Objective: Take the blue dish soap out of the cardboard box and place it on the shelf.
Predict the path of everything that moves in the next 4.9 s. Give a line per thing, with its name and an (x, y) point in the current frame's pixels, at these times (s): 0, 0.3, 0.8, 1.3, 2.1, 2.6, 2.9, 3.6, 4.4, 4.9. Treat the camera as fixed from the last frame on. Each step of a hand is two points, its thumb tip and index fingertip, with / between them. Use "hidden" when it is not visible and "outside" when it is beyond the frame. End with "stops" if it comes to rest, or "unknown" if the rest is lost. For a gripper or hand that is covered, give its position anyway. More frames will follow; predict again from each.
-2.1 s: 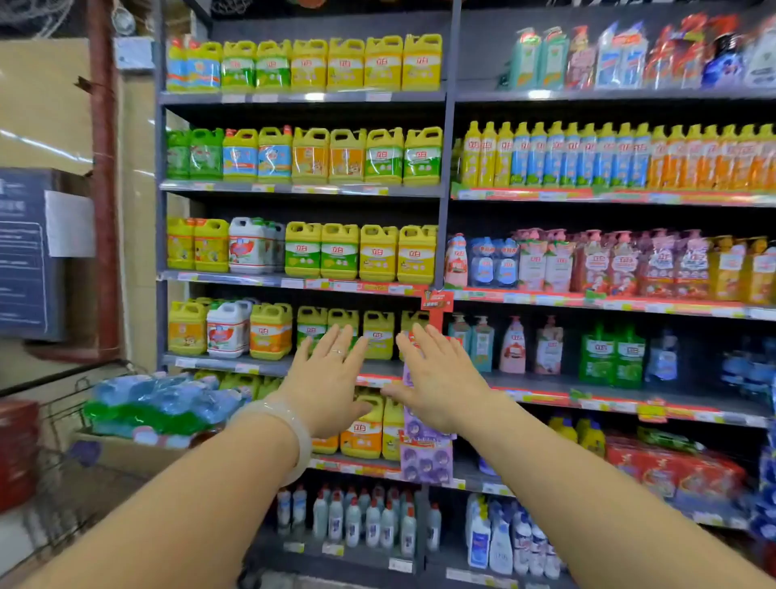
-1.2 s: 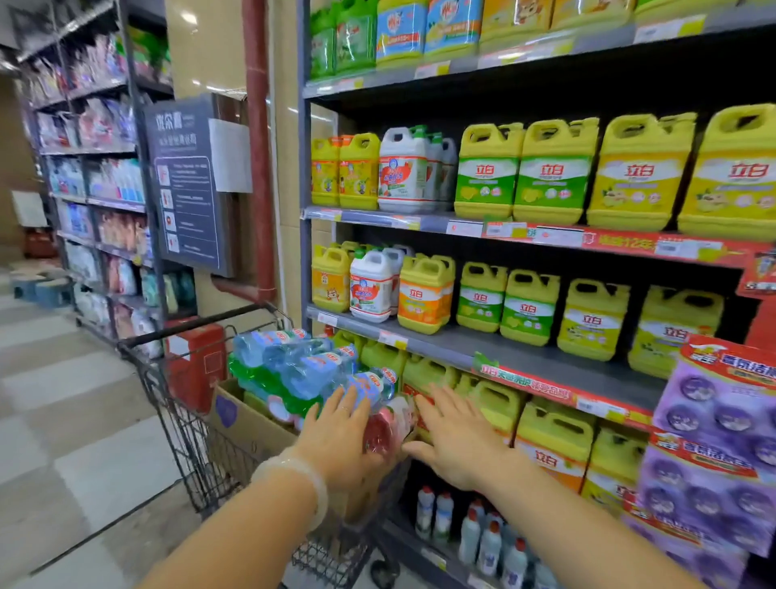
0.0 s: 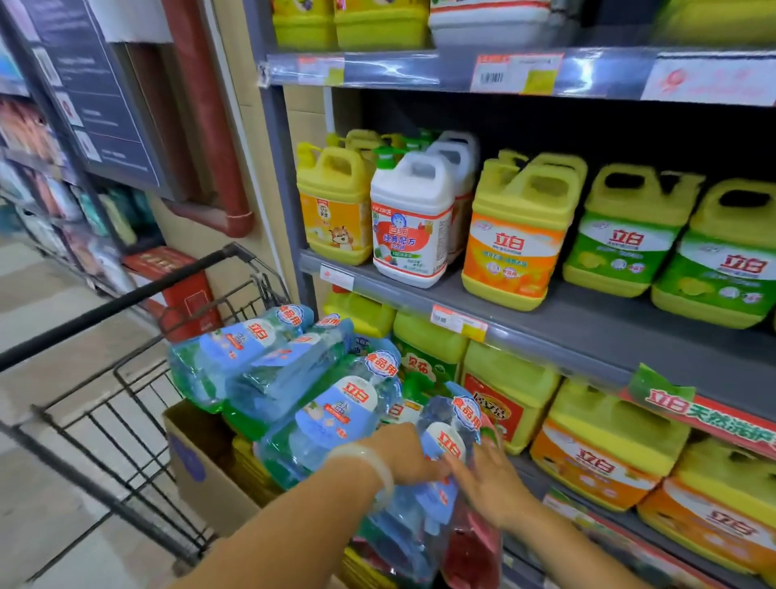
blue dish soap pump bottle: (434, 482) (431, 469) (427, 461) (429, 449) outside hidden hidden hidden hidden hidden
left hand: (452, 466)/(419, 448) (448, 471)/(417, 455) (442, 458)/(422, 432) (447, 432)/(448, 432) outside unknown
right hand: (437, 444)/(462, 443) (473, 436)/(474, 398) (431, 422)/(434, 426) (440, 436)/(447, 396) outside unknown

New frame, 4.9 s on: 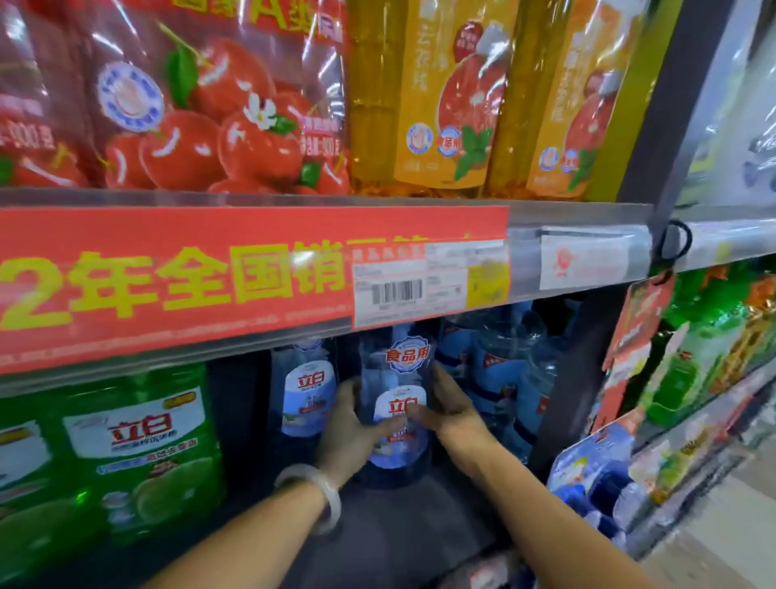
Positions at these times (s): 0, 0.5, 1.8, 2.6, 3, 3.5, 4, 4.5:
blue dish soap pump bottle: (396, 410) (401, 391) (400, 380) (404, 372) stops
left hand: (406, 421)/(375, 384) (401, 425)/(372, 382) (393, 426)/(359, 388) outside unknown
right hand: (407, 410)/(414, 362) (405, 401)/(410, 376) (398, 394)/(414, 373) outside unknown

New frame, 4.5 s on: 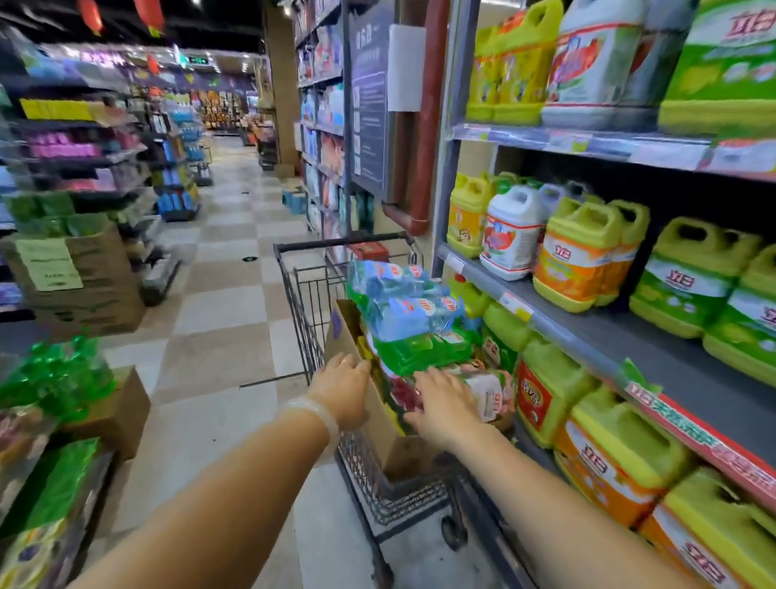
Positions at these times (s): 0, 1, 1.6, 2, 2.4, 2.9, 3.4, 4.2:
blue dish soap pump bottle: (412, 317) (408, 321) (413, 325) (466, 330) (654, 537) hidden hidden hidden
left hand: (368, 410)/(369, 361) (409, 317)/(401, 318) (403, 314)/(419, 305) (441, 331)/(465, 322) (587, 542)/(651, 521) unknown
right hand: (405, 409)/(417, 368) (412, 312)/(414, 319) (406, 310)/(421, 319) (451, 323)/(483, 317) (615, 532)/(724, 513) unknown

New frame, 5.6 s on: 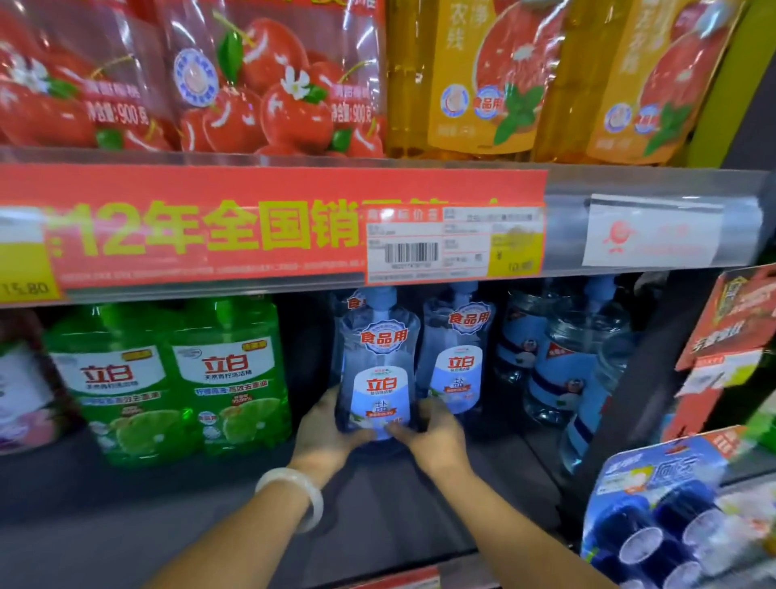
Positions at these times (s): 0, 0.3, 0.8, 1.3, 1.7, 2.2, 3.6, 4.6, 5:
left hand: (377, 435)/(350, 385) (376, 436)/(351, 387) (374, 435)/(347, 387) (372, 427)/(347, 380) (370, 428)/(342, 379) (372, 452)/(341, 399) unknown
right hand: (392, 425)/(411, 417) (429, 392)/(472, 371) (418, 379)/(476, 354) (424, 386)/(481, 356) (424, 389)/(479, 356) (421, 413)/(463, 397) unknown

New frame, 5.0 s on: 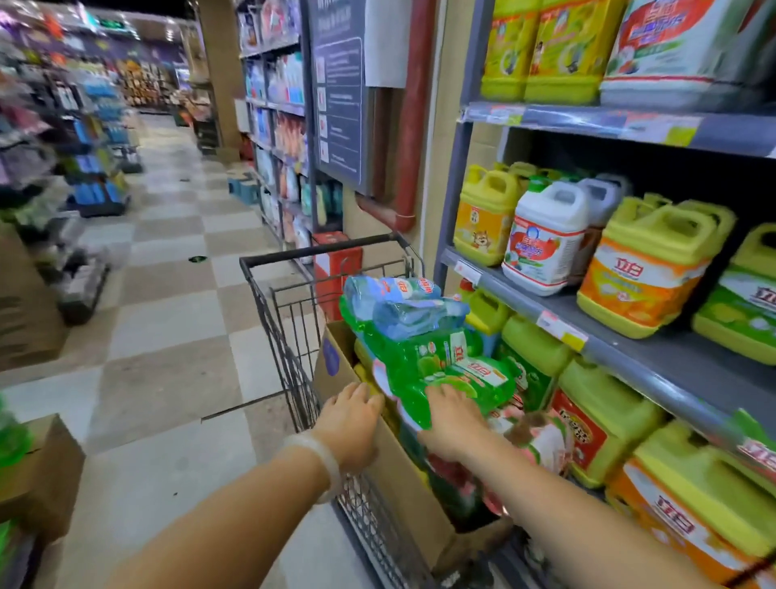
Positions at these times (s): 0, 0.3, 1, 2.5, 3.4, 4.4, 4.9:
blue dish soap pump bottle: (418, 317) (418, 317) (419, 322) (508, 339) hidden hidden hidden
left hand: (378, 439)/(380, 386) (384, 328)/(382, 302) (418, 307)/(416, 308) (483, 354)/(499, 348) unknown
right hand: (416, 430)/(428, 388) (410, 343)/(430, 326) (416, 295)/(421, 313) (502, 342)/(510, 333) unknown

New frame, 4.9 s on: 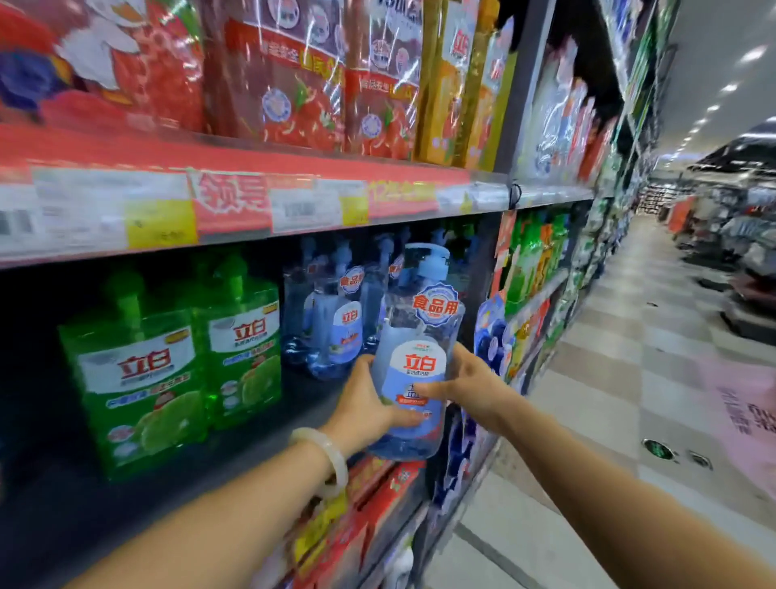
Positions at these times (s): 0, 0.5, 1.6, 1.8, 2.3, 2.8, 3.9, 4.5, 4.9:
blue dish soap pump bottle: (413, 368) (417, 316) (422, 305) (419, 306) (417, 305) (420, 307) hidden hidden hidden
left hand: (424, 418)/(390, 367) (428, 357)/(399, 336) (424, 340)/(379, 322) (420, 351)/(384, 328) (416, 353)/(383, 329) (394, 393)/(371, 357) unknown
right hand: (415, 395)/(415, 354) (414, 340)/(406, 314) (413, 331)/(415, 314) (412, 350)/(416, 322) (411, 354)/(416, 324) (419, 392)/(397, 362) unknown

